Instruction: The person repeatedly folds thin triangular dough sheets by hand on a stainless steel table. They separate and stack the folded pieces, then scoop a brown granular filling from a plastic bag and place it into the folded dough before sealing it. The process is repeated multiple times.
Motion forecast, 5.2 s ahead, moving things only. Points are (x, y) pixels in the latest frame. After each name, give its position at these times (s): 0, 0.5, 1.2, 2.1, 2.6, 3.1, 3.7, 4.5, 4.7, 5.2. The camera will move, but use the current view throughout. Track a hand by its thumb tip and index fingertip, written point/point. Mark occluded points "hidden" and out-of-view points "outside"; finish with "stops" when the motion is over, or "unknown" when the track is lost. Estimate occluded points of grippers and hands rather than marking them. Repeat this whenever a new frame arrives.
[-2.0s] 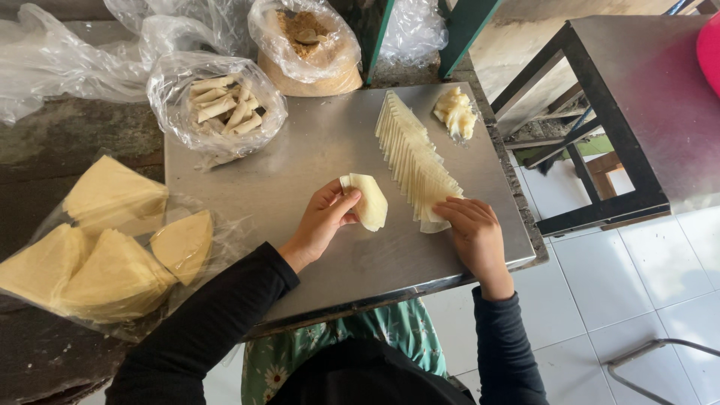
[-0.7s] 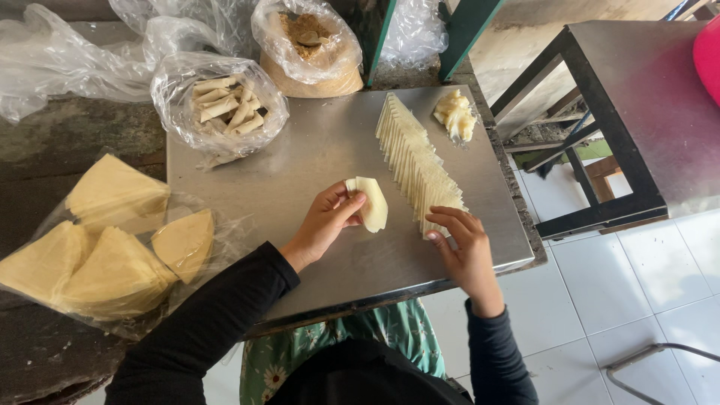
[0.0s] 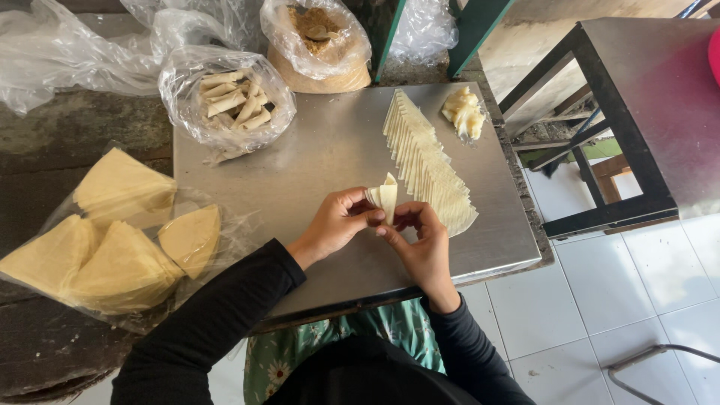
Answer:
thin triangular dough sheet (last of a small stack): (382, 199) (383, 207) (377, 204) (378, 202) (383, 204) (377, 196) (411, 251) (426, 263) (425, 258) (421, 258)
thin triangular dough sheet: hidden (398, 205) (447, 205) (453, 217) (458, 223) (458, 223) hidden hidden hidden hidden
thin triangular dough sheet: hidden hidden hidden hidden hidden (490, 185) (453, 220) (461, 231) (466, 235) (466, 235)
left hand: (382, 215)/(387, 203) (379, 211)/(388, 201) (371, 199)/(380, 194) (373, 201)/(381, 194) (380, 217)/(387, 209) (371, 199)/(377, 195) (396, 248)/(405, 238) (414, 261)/(422, 253) (416, 261)/(427, 256) (420, 273)/(422, 265)
right hand: (379, 229)/(397, 211) (401, 217)/(396, 210) (463, 207)/(452, 197) (455, 238)/(447, 223) (382, 226)/(389, 206) (496, 193)/(490, 182) (468, 234)/(454, 219) (449, 254)/(450, 228) (456, 263)/(457, 234) (426, 288)/(422, 262)

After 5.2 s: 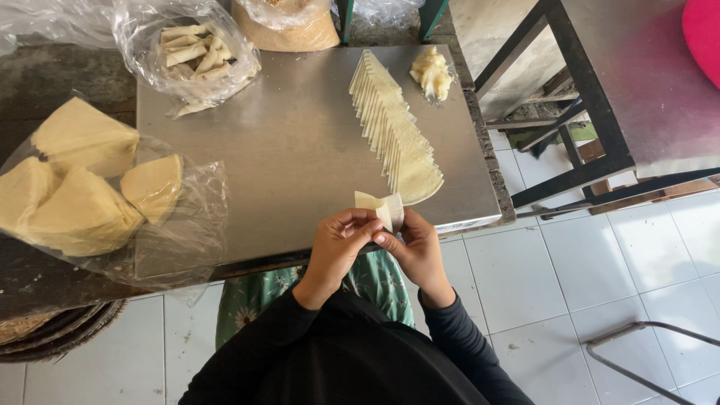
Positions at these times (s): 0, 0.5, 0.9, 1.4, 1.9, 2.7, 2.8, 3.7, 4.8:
thin triangular dough sheet (last of a small stack): (377, 209) (357, 204) (356, 203) (360, 206) (394, 212) (415, 187) (415, 187) (418, 173) (422, 187)
thin triangular dough sheet: (393, 210) (451, 171) (413, 183) (416, 187) (424, 184) hidden hidden hidden hidden
left hand: (375, 224)/(379, 217) (335, 208)/(347, 196) (334, 207)/(346, 195) (339, 210)/(350, 200) (376, 216)/(385, 209) (406, 191)/(400, 178) (406, 197)/(398, 185) (409, 173)/(397, 166) (419, 210)/(402, 201)
right hand: (379, 237)/(378, 215) (458, 177)/(449, 166) (427, 195)/(410, 179) (425, 202)/(408, 187) (431, 206)/(409, 204) (426, 169)/(428, 159) (427, 175)/(430, 165) (430, 153)/(433, 144) (440, 169)/(440, 160)

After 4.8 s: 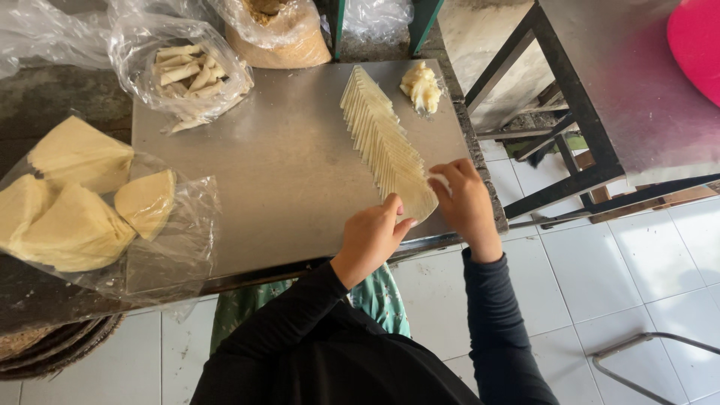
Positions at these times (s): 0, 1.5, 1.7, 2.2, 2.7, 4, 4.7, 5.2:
left hand: (413, 221)/(396, 213) (414, 194)/(372, 136) (415, 198)/(372, 137) (412, 197)/(371, 139) (414, 198)/(370, 138) stops
right hand: (433, 181)/(433, 171) (449, 117)/(426, 102) (441, 133)/(424, 124) (430, 186)/(404, 177) (437, 178)/(398, 166) (428, 157)/(389, 169) (422, 126)/(379, 128) (424, 151)/(379, 125)

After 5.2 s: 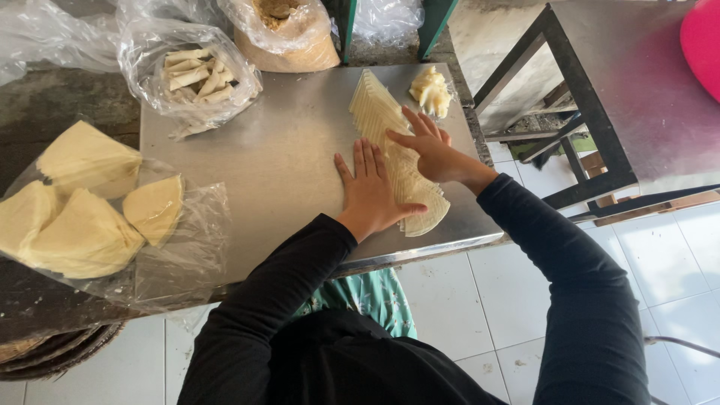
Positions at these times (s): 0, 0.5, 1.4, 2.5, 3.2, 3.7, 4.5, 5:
left hand: (424, 212)/(374, 147) (424, 213)/(372, 146) (400, 180)/(358, 123) (401, 180)/(358, 123) (400, 171)/(357, 122) (390, 158)/(363, 119) stops
right hand: (431, 159)/(385, 133) (431, 129)/(397, 115) (419, 111)/(376, 122) (415, 159)/(381, 152) (417, 112)/(379, 89) (405, 98)/(378, 85) (422, 76)/(391, 62) (442, 121)/(419, 106)

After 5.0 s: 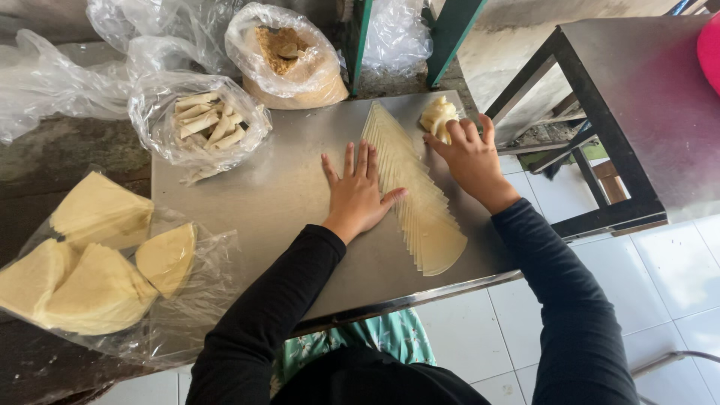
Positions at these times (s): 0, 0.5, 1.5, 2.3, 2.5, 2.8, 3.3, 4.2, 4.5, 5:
left hand: (406, 190)/(370, 147) (406, 189)/(371, 145) (407, 192)/(372, 147) (407, 190)/(372, 147) (407, 190)/(373, 147) (408, 189)/(373, 145) (407, 189)/(372, 146) (430, 274)/(428, 258) (431, 283)/(429, 268) (426, 269)/(423, 271)
right hand: (453, 148)/(428, 134) (446, 153)/(443, 151) (407, 126)/(375, 121) (402, 119)/(374, 98) (405, 116)/(383, 94) (402, 122)/(379, 104) (402, 125)/(383, 104) (478, 226)/(443, 236) (479, 240)/(429, 246) (476, 261)/(470, 251)

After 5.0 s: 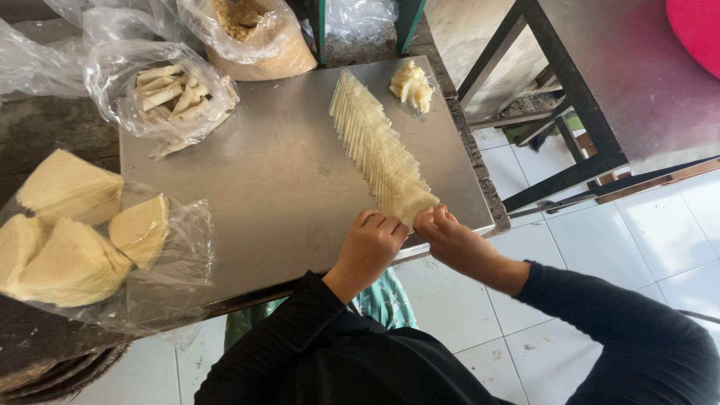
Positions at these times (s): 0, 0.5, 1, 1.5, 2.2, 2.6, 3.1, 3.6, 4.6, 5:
thin triangular dough sheet (last of a small stack): (414, 206) (413, 208) (408, 155) (328, 107) (277, 144) stops
plastic bag of brown filling: (252, 35) (252, 35) (252, 35) (252, 35) (238, 18) (235, 22) (231, 10) stops
small spoon: hidden hidden hidden hidden hidden hidden (258, 14) (267, 9) (295, 151) (304, 149)
left hand: (400, 235)/(397, 237) (405, 214)/(404, 210) (393, 230)/(401, 217) (347, 247)/(342, 234) (256, 45)/(262, 54) (266, 75)/(271, 83) (283, 168)/(265, 163) (274, 160)/(263, 152) (265, 161)/(257, 151) (266, 160)/(258, 150)
right hand: (451, 227)/(444, 218) (420, 213)/(420, 204) (411, 145)/(407, 144) (333, 98)/(334, 93) (261, 17)/(276, 1) (242, 1)/outside outside outside (324, 142)/(318, 140) (332, 154)/(322, 150)

